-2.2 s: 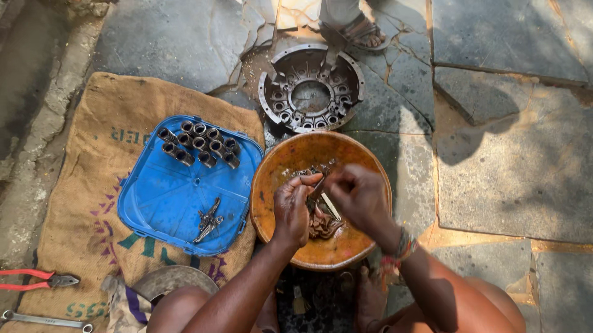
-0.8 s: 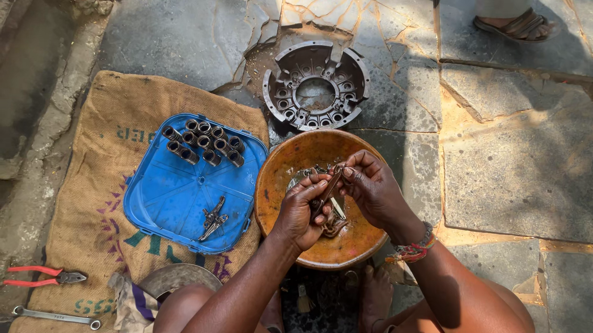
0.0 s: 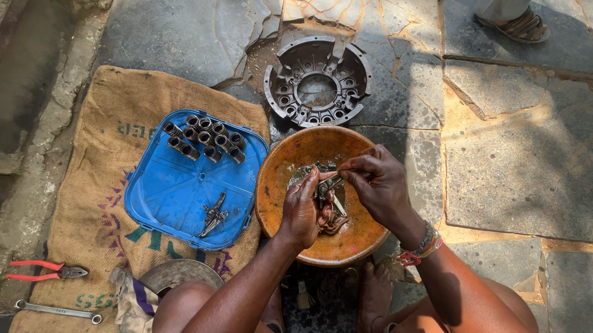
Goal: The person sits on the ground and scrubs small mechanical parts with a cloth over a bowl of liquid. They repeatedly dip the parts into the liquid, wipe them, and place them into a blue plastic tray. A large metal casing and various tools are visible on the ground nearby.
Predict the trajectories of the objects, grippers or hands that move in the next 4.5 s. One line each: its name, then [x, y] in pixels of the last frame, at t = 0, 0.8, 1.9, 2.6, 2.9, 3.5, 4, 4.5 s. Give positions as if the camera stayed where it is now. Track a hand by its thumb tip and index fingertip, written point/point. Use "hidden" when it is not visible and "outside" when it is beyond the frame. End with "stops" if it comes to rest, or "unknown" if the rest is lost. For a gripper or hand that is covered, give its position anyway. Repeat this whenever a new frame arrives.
dark metal clutch release lever: [330, 183] [329, 197] [326, 189] [310, 192] [310, 196] [308, 191] stops
left hand: [313, 170]/[334, 174] [322, 175]/[335, 192] [312, 170]/[320, 176] [292, 158]/[310, 175] [298, 160]/[309, 176] [298, 161]/[310, 178] [300, 166]/[314, 181] [300, 164]/[315, 181]
right hand: [340, 176]/[341, 171] [344, 198]/[347, 195] [336, 192]/[337, 191] [328, 195]/[325, 190] [322, 204]/[322, 199] [316, 209]/[318, 204] stops

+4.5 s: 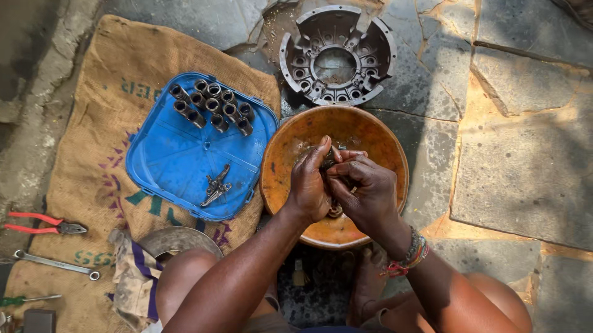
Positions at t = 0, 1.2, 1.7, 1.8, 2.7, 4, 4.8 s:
dark metal clutch release lever: [328, 168] [320, 173] [323, 171] [317, 175] [324, 172] [318, 166] [312, 173]
left hand: [320, 140]/[335, 159] [309, 138]/[324, 158] [317, 144]/[329, 160] [302, 141]/[318, 158] [317, 148]/[331, 164] [306, 136]/[324, 155] [294, 138]/[310, 155]

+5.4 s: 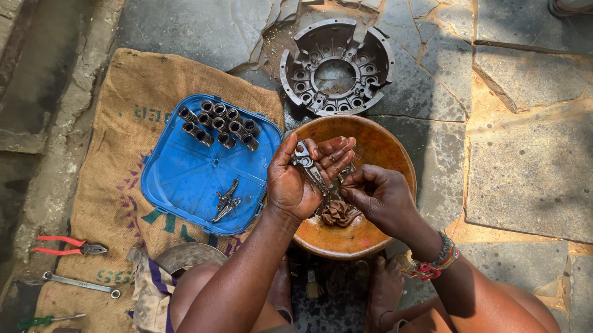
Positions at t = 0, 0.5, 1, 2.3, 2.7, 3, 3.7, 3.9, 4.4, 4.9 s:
dark metal clutch release lever: [311, 168] [318, 174] [332, 176] [349, 168] [356, 168] [355, 170] [351, 166] stops
left hand: [290, 131]/[309, 154] [301, 139]/[320, 159] [320, 152]/[335, 166] [332, 148]/[335, 154] [331, 159]/[355, 162] [330, 161]/[355, 163] [333, 166]/[351, 164] stops
right hand: [346, 192]/[347, 189] [336, 193]/[336, 191] [337, 181]/[338, 180] [383, 160]/[382, 161] [381, 160]/[382, 157] [373, 165]/[377, 163] [358, 166]/[361, 166] [355, 170]/[359, 170] [360, 169]/[361, 169] [354, 172]/[358, 169]

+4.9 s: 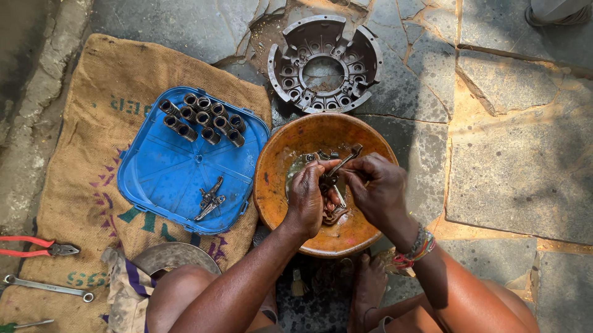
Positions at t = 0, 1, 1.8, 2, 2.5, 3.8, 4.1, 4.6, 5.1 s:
dark metal clutch release lever: [341, 165] [345, 158] [341, 167] [340, 168] [339, 171] [343, 169] [346, 164] [350, 169] [358, 180]
left hand: [317, 167]/[336, 164] [322, 165]/[342, 161] [319, 168]/[338, 167] [319, 167]/[338, 167] [315, 168]/[335, 167] [318, 169]/[337, 170] [327, 173]/[340, 167] [346, 193]/[350, 164] [352, 197]/[358, 179]
right hand: [341, 172]/[346, 169] [346, 167]/[350, 165] [346, 167]/[350, 166] [350, 167]/[352, 164] [359, 159]/[365, 158] [349, 170]/[355, 171] [369, 160]/[372, 161] [351, 168]/[373, 156] [362, 158]/[358, 153]

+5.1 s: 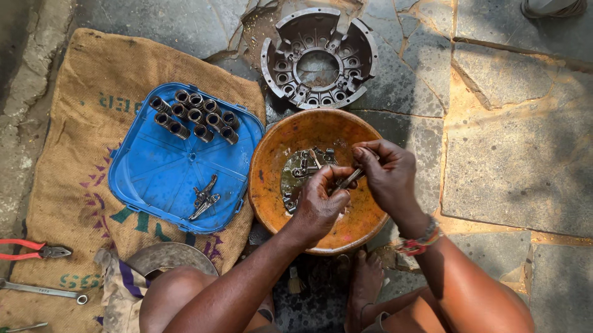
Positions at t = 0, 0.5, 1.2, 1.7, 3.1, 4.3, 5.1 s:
dark metal clutch release lever: [352, 177] [345, 181] [345, 175] [345, 170] [289, 134] [293, 143] [285, 148]
left hand: [346, 194]/[352, 176] [348, 198]/[341, 166] [347, 198]/[339, 165] [352, 207]/[337, 166] [306, 130]/[306, 132] [310, 125]/[322, 122] [317, 130]/[326, 128]
right hand: [356, 154]/[352, 150] [348, 166]/[349, 156] [351, 156]/[349, 157] [358, 163]/[352, 148] [348, 156]/[348, 158] [337, 174]/[330, 145] [329, 142]/[282, 152]

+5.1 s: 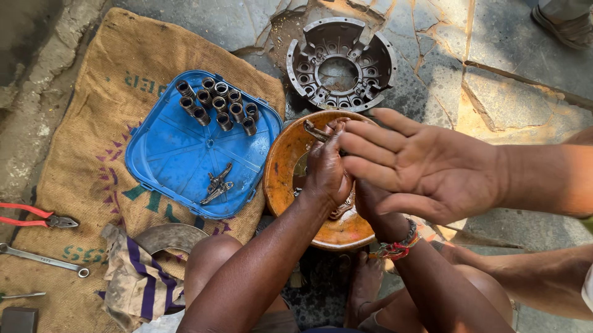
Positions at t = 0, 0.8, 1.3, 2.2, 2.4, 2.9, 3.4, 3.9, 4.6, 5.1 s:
dark metal clutch release lever: [320, 133] [333, 138] [338, 138] [333, 139] [333, 137] [331, 140] [330, 142] [329, 139] [328, 137] [331, 135]
right hand: [378, 130]/[338, 132] [360, 143]/[359, 141] [362, 143]/[362, 144] [374, 150]/[373, 143] [365, 155]/[365, 148] [357, 148]/[357, 147] [354, 149]/[356, 149] [356, 157]/[360, 151] [352, 151]/[357, 146] [355, 152]/[360, 147]

